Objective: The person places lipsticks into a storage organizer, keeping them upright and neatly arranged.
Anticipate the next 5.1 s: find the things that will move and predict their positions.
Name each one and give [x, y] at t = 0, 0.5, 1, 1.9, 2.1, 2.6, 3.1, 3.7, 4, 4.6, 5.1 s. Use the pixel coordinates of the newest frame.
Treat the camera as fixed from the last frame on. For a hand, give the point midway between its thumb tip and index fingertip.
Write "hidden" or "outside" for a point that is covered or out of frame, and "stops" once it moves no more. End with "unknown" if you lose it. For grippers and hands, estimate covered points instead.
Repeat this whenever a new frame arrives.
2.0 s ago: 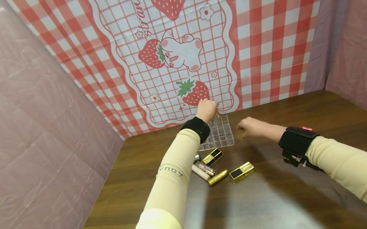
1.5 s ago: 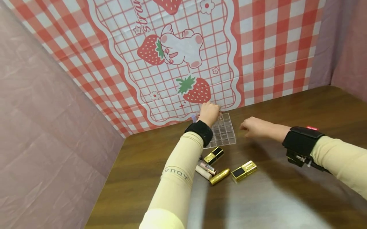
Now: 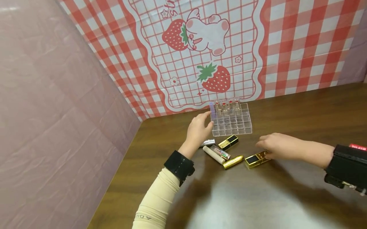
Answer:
gold rectangular lipstick with black panel: [257, 160] [255, 159] [254, 148] [240, 110] [237, 110] [233, 106] [242, 98] [246, 101] [247, 99] [245, 101] [244, 102]
left hand: [215, 117] [216, 121] [217, 123] [228, 114] [234, 113] [231, 106] [245, 92] [247, 95] [249, 95] [248, 98] [247, 92]
right hand: [265, 152] [268, 159] [266, 148] [250, 109] [246, 110] [246, 103] [263, 99] [267, 102] [264, 102] [261, 104] [256, 112]

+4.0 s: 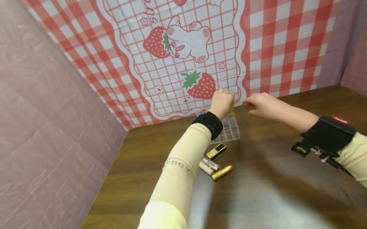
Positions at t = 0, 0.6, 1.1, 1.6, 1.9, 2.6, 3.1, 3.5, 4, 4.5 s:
gold bullet-shaped lipstick: [222, 172] [222, 172] [222, 172] [222, 172] [219, 172] [214, 149] [214, 135] [198, 117] [197, 115] [198, 120]
left hand: [234, 100] [233, 104] [232, 99] [196, 111] [185, 119] [202, 134] [214, 139] [202, 123] [202, 120] [203, 123]
right hand: [248, 108] [246, 110] [241, 118] [230, 155] [232, 166] [226, 148] [220, 131] [224, 115] [232, 117] [234, 119]

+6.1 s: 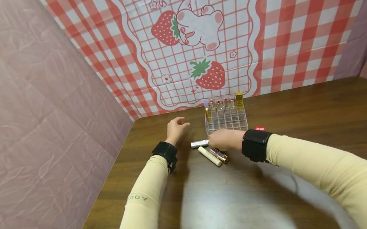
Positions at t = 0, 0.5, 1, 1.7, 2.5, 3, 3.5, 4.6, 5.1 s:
black and gold square lipstick: hidden [225, 146] [221, 124] [211, 115] [210, 105] [214, 108] stops
left hand: [190, 121] [188, 121] [200, 126] [217, 122] [214, 102] [218, 103] stops
right hand: [221, 146] [221, 144] [215, 120] [211, 107] [240, 107] [244, 109] [244, 111] [247, 116] [247, 116]

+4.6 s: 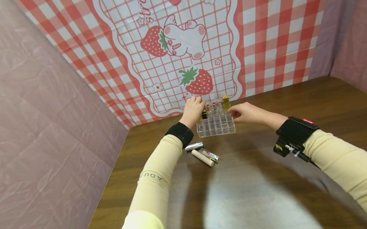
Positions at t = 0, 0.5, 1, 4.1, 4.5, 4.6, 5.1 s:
shiny rose-gold lipstick: [210, 155] [210, 155] [210, 155] [210, 110] [208, 107] [208, 109] [210, 111]
left hand: [206, 107] [207, 108] [207, 105] [206, 110] [211, 101] [212, 102] [213, 106]
right hand: [232, 117] [232, 118] [229, 120] [232, 115] [246, 113] [248, 112] [253, 112]

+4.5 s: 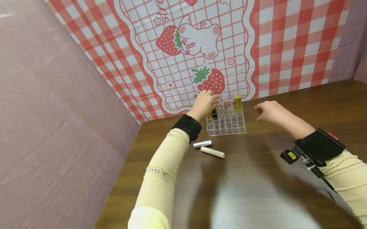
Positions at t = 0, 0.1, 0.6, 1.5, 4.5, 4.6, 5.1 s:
cream lipstick tube: [213, 152] [213, 152] [213, 152] [213, 152] [226, 106] [226, 107] [227, 112]
left hand: [223, 101] [223, 102] [224, 105] [220, 106] [227, 101] [227, 101] [229, 105]
right hand: [258, 114] [260, 114] [265, 114] [267, 116] [281, 113] [283, 111] [287, 115]

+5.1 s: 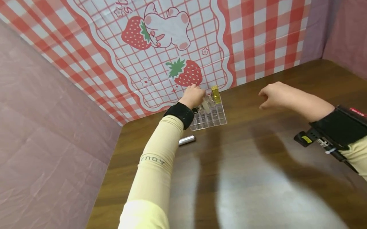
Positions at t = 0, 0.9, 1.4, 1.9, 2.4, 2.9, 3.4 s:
silver lipstick tube: [186, 140] [186, 140] [186, 140] [186, 140] [182, 137] [179, 132] [182, 118]
left hand: [206, 98] [208, 97] [172, 100] [156, 131] [159, 139] [163, 135] [179, 121]
right hand: [261, 103] [261, 108] [218, 113] [187, 138] [183, 136] [182, 132] [190, 119]

